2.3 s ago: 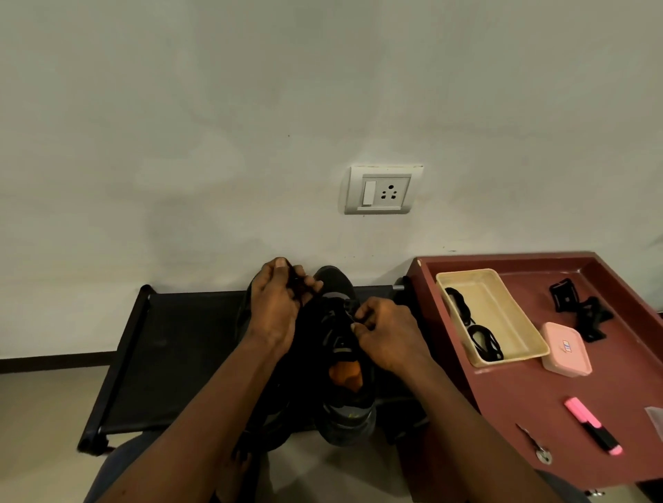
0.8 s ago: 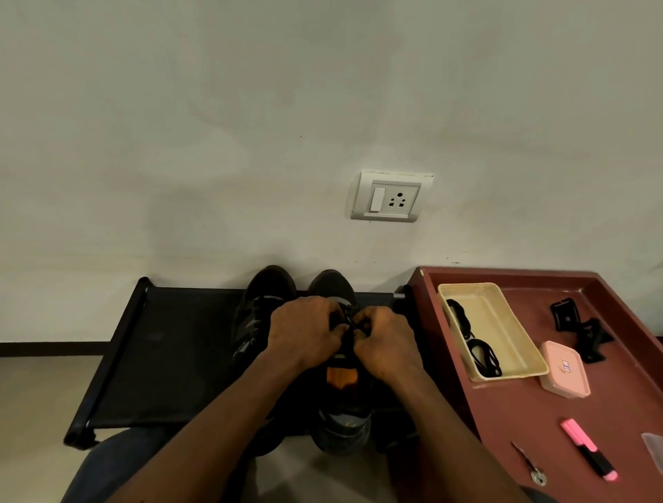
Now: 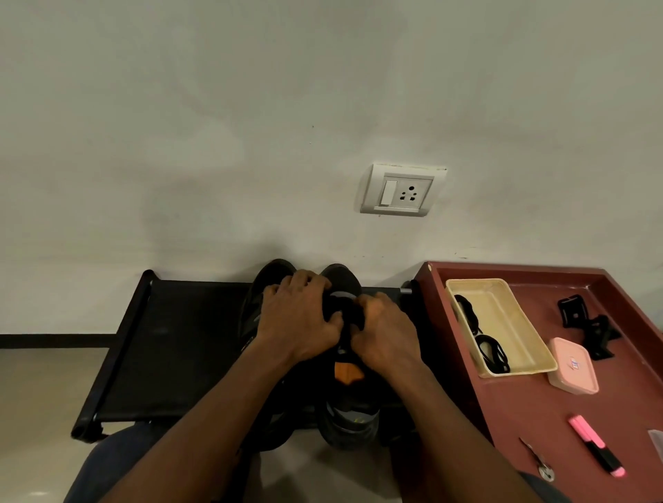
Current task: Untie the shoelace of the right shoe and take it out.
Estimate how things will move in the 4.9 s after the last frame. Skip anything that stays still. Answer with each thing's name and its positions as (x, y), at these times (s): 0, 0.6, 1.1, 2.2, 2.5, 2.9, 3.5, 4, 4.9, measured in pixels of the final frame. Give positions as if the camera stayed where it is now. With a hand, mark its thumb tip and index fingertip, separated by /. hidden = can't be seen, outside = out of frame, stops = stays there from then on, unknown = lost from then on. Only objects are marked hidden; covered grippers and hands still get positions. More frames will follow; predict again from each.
black shoelace: (346, 313) (360, 308) (347, 312) (345, 313) (349, 311) (388, 274) (350, 312) (387, 283) (353, 312)
left hand: (339, 312)/(330, 283) (349, 334)/(342, 316) (353, 335)/(339, 305) (354, 336)/(341, 291) (354, 336)/(340, 292) (356, 333)/(338, 289) (356, 334)/(338, 292) (356, 333)/(338, 291) (354, 330)/(346, 300)
right hand: (351, 319)/(352, 298) (375, 302)/(372, 298) (350, 310)/(346, 307) (347, 309)/(357, 311) (355, 306)/(357, 306) (411, 257)/(405, 261) (350, 313)/(352, 315) (400, 270)/(390, 277) (356, 332)/(352, 305)

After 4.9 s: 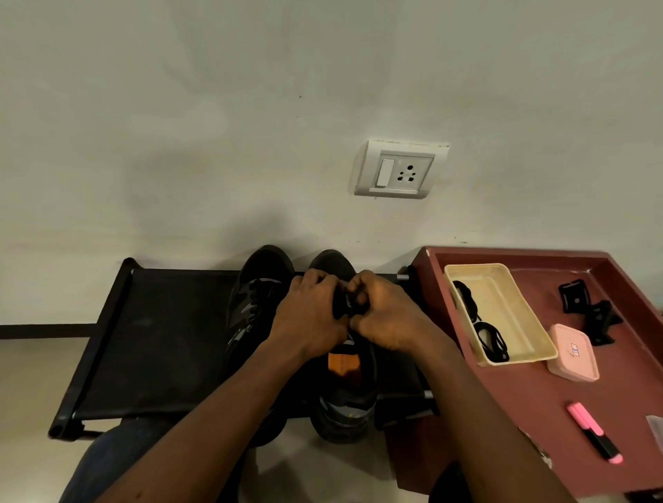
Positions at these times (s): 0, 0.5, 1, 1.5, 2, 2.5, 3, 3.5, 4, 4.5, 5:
black shoelace: (347, 302) (344, 301) (350, 297) (347, 297) (320, 261) (333, 296) (330, 303) (311, 256) (327, 285) (348, 301) (293, 248)
left hand: (349, 320)/(340, 288) (343, 313)/(338, 291) (346, 290)/(341, 290) (346, 292)/(346, 290) (303, 245)/(316, 254) (329, 286)/(325, 286) (321, 296)/(314, 293) (293, 242)/(301, 250) (325, 261)/(311, 252) (347, 300)/(343, 305) (284, 236)/(289, 240)
right hand: (351, 323)/(346, 294) (358, 315)/(363, 299) stops

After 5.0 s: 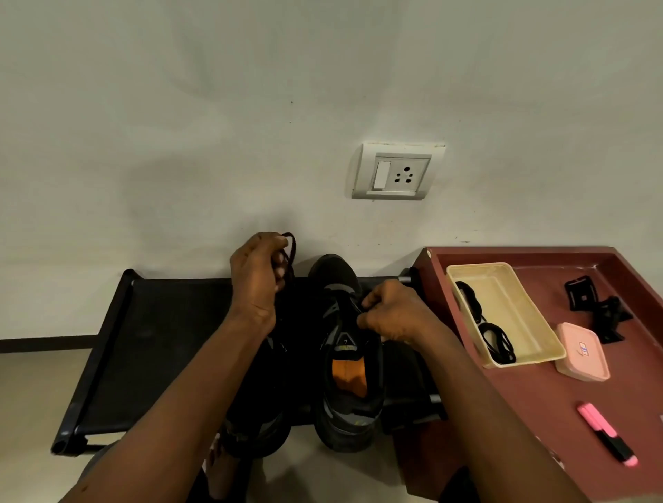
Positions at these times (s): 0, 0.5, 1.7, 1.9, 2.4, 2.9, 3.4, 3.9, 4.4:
black shoelace: (290, 254) (341, 303) (352, 289) (361, 282) (333, 290) (344, 258) (334, 288) (347, 252) (336, 283)
left hand: (281, 242)/(286, 247) (345, 313)/(326, 273) (342, 316)/(331, 288) (341, 316)/(329, 290) (341, 315)/(329, 292) (338, 316)/(329, 300) (334, 317)/(327, 304) (333, 315)/(324, 297) (339, 315)/(331, 299)
right hand: (357, 323)/(362, 305) (345, 317)/(353, 287) (366, 276)/(363, 278) (373, 271)/(366, 275) (335, 285)/(331, 279) (348, 250)/(343, 246) (336, 289)/(328, 285) (353, 244)/(350, 243) (337, 284)/(331, 277)

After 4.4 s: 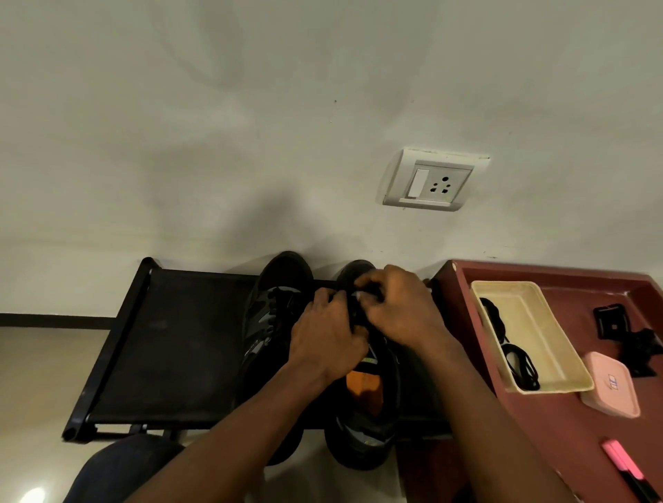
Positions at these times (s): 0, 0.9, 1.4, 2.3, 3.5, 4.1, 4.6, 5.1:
black shoelace: (358, 291) (411, 265) (358, 292) (434, 270) (455, 261) (387, 297) (436, 274) (384, 303)
left hand: (360, 325)/(352, 307) (353, 321)/(343, 294) (351, 320)/(346, 289) (352, 317)/(339, 279) stops
right hand: (360, 293)/(354, 284) (420, 240)/(420, 237) (358, 288)/(355, 288) (440, 251)/(433, 252) (484, 251)/(478, 246) (381, 299)/(379, 301) (444, 259)/(444, 269) (371, 306)/(377, 306)

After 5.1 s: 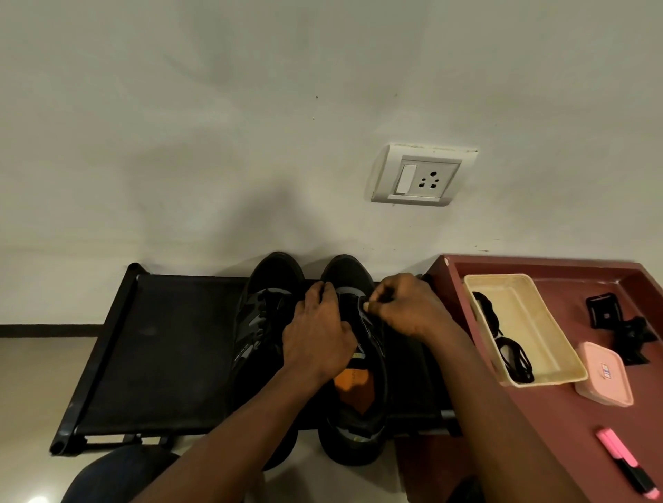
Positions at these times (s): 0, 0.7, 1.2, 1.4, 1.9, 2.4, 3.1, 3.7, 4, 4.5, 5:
black shoelace: (376, 301) (424, 282) (383, 286) (386, 287) (421, 260) (400, 267) (353, 317) (391, 344) (456, 336) (388, 354) (371, 351)
left hand: (342, 319)/(328, 277) (338, 319)/(326, 276) (341, 320)/(327, 277) (342, 319)/(328, 277) (339, 318)/(326, 277) (357, 297)/(348, 255) (344, 330)/(349, 324) (367, 350)/(393, 353) (399, 402)/(413, 392) (367, 350)/(375, 338) (318, 308)/(321, 304)
right hand: (363, 304)/(368, 304) (435, 262)/(437, 273) (361, 302)/(384, 299) (377, 302)/(386, 298) (421, 275)/(415, 265) (382, 273)/(390, 271) (361, 304)/(339, 330) (413, 325)/(399, 334) (473, 298)/(453, 272) (396, 334)/(364, 348) (380, 348)/(369, 391)

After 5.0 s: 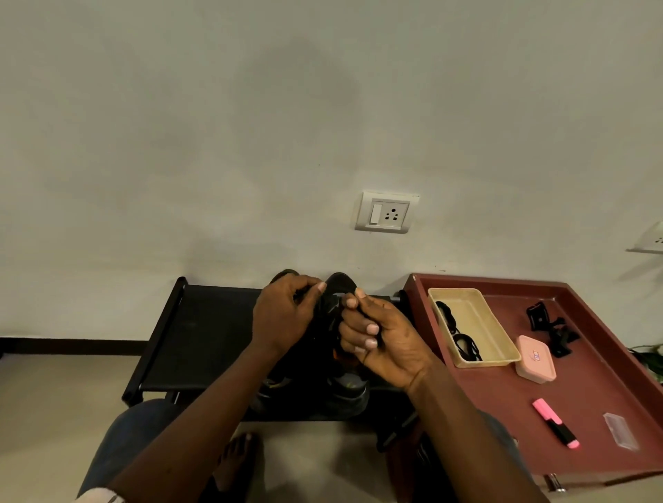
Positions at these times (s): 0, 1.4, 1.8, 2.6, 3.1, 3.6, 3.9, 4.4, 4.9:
black shoelace: (350, 301) (372, 308) (368, 308) (389, 295) (341, 306) (368, 293) (393, 291) (337, 306) (371, 295)
left hand: (319, 282)/(321, 282) (342, 327)/(346, 325) (355, 337)/(362, 335) (331, 337)/(338, 332) (324, 293)/(332, 290) (315, 308)/(318, 307) (347, 345)/(353, 343) (308, 281)/(316, 280) (327, 318)/(333, 312)
right hand: (354, 290)/(346, 306) (380, 286)/(362, 278) (371, 293)/(356, 289) (403, 278)/(384, 266) (346, 299)/(331, 320) (370, 280)/(355, 284) (404, 275)/(387, 268) (339, 298)/(329, 325) (374, 281)/(365, 281)

